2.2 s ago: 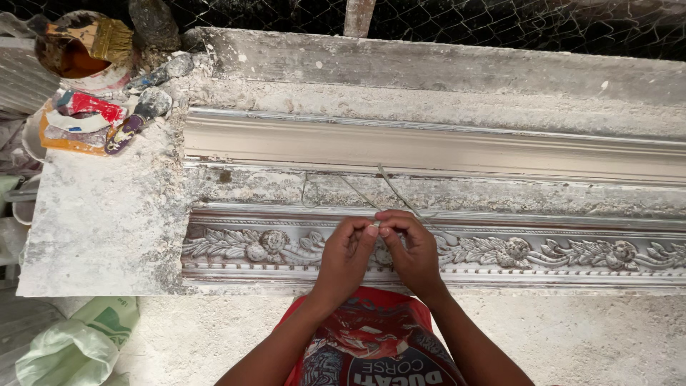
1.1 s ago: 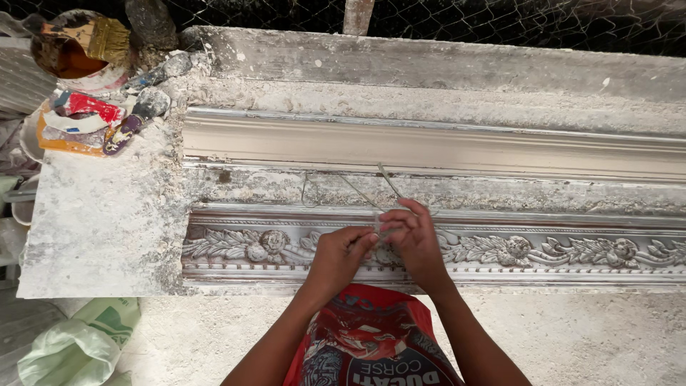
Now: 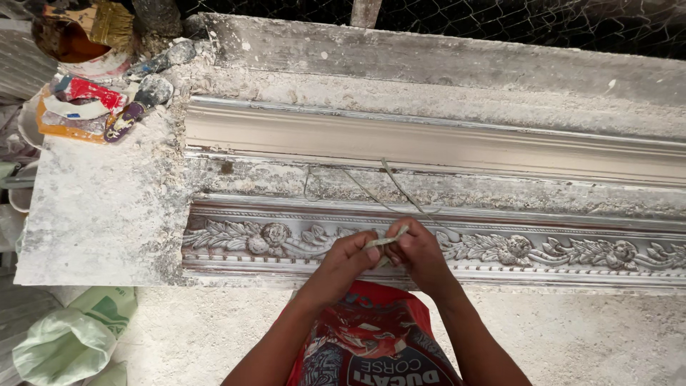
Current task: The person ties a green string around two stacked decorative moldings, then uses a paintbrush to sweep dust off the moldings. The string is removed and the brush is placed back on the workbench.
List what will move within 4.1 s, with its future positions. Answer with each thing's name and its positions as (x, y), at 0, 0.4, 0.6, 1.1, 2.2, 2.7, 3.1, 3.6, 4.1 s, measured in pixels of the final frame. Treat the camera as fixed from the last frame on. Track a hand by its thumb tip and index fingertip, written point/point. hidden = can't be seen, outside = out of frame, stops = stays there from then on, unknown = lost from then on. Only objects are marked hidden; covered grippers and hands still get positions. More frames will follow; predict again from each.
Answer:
green string: (386, 240) (366, 230) (378, 234) (355, 238) (426, 259) (400, 247) (428, 252) (390, 254) (331, 195)
left hand: (377, 251)/(377, 258) (358, 228)/(367, 226) (366, 259)/(379, 252) (329, 235)/(347, 233) (430, 280)/(429, 285) (391, 233)/(382, 225) (421, 260)/(420, 261) (392, 251)/(388, 253) (333, 217)/(320, 210)
right hand: (408, 236)/(400, 247) (410, 225)/(403, 223) (414, 216)/(410, 223) (392, 227)/(397, 231) (430, 236)/(430, 240) (420, 251)/(422, 253) (433, 230)/(432, 231) (423, 232)/(425, 231) (426, 219)/(427, 208)

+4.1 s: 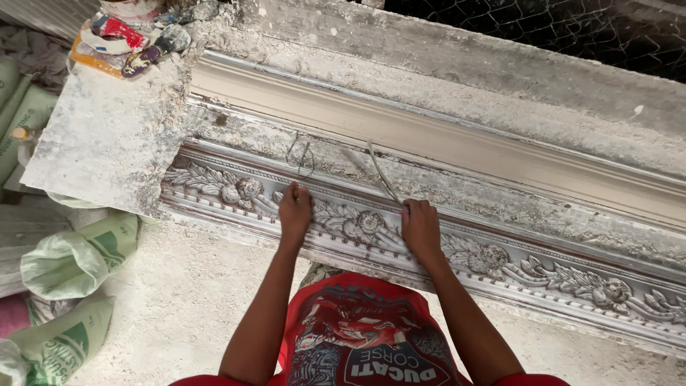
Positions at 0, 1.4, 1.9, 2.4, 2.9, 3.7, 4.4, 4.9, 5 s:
green string: (367, 174) (391, 222) (409, 209) (387, 223) (379, 235) (391, 211) (374, 244) (353, 235) (357, 239)
left hand: (306, 184)/(299, 177) (388, 237)/(395, 240) (374, 233)/(390, 243) (378, 234)/(389, 252) (366, 249)/(374, 228) (364, 235)/(365, 234) (358, 265)/(361, 260) (339, 249)/(348, 245) (335, 242)/(338, 240)
right hand: (401, 207)/(404, 197) (399, 214)/(377, 215) (411, 207)/(399, 215) (399, 220)/(378, 219) (380, 241)/(372, 243) (371, 229)/(358, 222) (367, 254)/(358, 255) (356, 245)/(350, 242) (349, 243)/(351, 236)

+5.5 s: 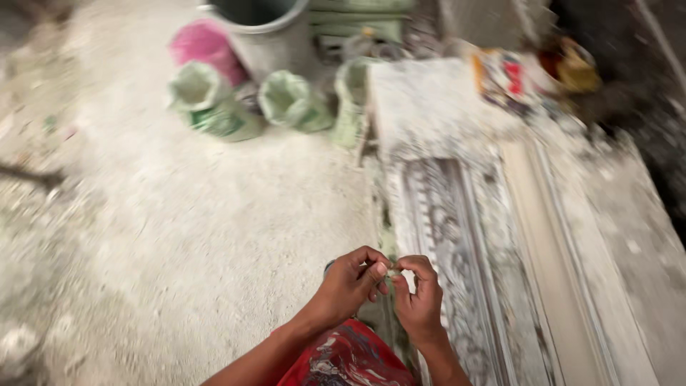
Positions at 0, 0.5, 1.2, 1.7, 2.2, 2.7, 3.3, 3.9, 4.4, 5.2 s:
green string: (390, 271) (303, 249) (372, 263) (452, 307) (481, 294) (479, 302) (493, 289) (484, 286) (485, 294) (481, 284)
left hand: (383, 264)/(385, 266) (287, 253)/(291, 246) (362, 260)/(366, 265) (451, 310)/(446, 311) (486, 297)/(487, 294) (469, 284)/(462, 288) (470, 278)/(462, 283) (476, 285)/(476, 293) (471, 273)/(464, 288) (464, 273)/(457, 280)
right hand: (394, 272)/(403, 261) (313, 246)/(315, 242) (377, 274)/(378, 261) (452, 319)/(450, 313) (487, 311)/(485, 308) (464, 302)/(462, 297) (476, 303)/(472, 296) (486, 320)/(480, 323) (480, 313)/(479, 319) (485, 311)/(478, 314)

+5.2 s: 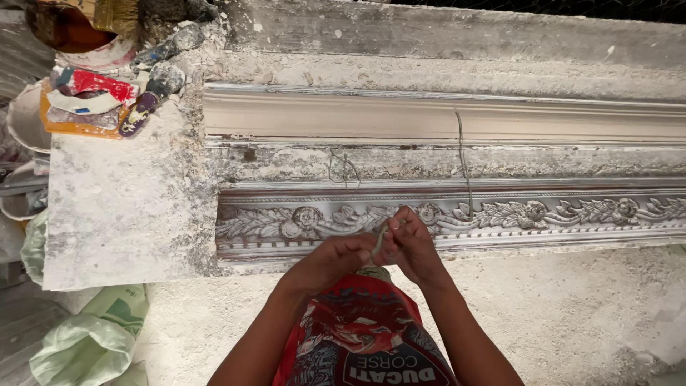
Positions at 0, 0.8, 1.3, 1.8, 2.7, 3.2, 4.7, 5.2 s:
green string: (381, 238) (382, 246) (357, 224) (366, 234) (330, 163) stops
green string: (463, 162) (463, 162) (463, 162) (463, 162) (460, 161) (393, 172) outside (502, 368)
left hand: (370, 256)/(376, 264) (383, 275)/(384, 273) (347, 215)/(343, 204) (360, 236)/(351, 240) (337, 189)/(324, 180) (365, 228)/(365, 220) outside outside/(544, 385)
right hand: (398, 225)/(399, 227) (399, 232)/(400, 232) (391, 236)/(393, 239) (389, 224)/(391, 225) (463, 196)/(464, 188) (428, 211)/(425, 208) outside/(524, 385) (503, 377)/(491, 361)

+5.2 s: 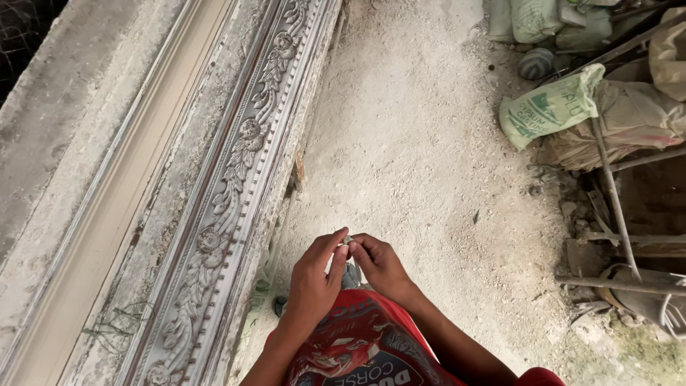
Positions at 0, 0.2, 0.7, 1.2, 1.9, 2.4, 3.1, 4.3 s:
green string: (347, 241) (335, 247) (328, 275) (348, 248) (306, 247) (245, 300) (210, 336) (203, 334)
left hand: (343, 248)/(345, 230) (336, 255)/(335, 236) (319, 284)/(335, 270) (317, 256)/(320, 253) (307, 287)/(303, 282) (291, 332)/(286, 331) (242, 303)/(253, 304) (229, 321)/(239, 313)
right hand: (351, 246)/(342, 247) (343, 254)/(334, 253) (336, 275)/(331, 277) (335, 264)/(325, 248) (316, 261)/(310, 263) (302, 318)/(299, 318) (252, 306)/(245, 305) (254, 305)/(249, 297)

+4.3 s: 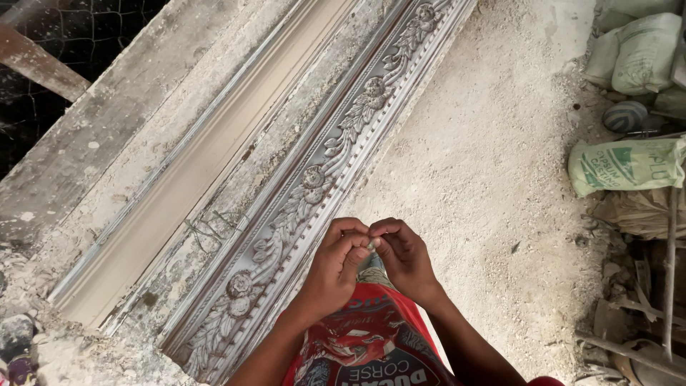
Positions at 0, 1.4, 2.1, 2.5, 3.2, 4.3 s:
green string: (372, 244) (373, 235) (383, 250) (363, 237) (357, 242) (362, 230)
left hand: (366, 246)/(370, 243) (375, 241)/(376, 234) (365, 258)/(364, 269) (348, 257)/(355, 259) (350, 243)/(357, 236) (330, 241)/(349, 242)
right hand: (375, 243)/(374, 234) (381, 235)/(379, 232) (388, 250)/(382, 258) (376, 244)/(366, 242) (376, 255)/(374, 260) (387, 221)/(385, 227)

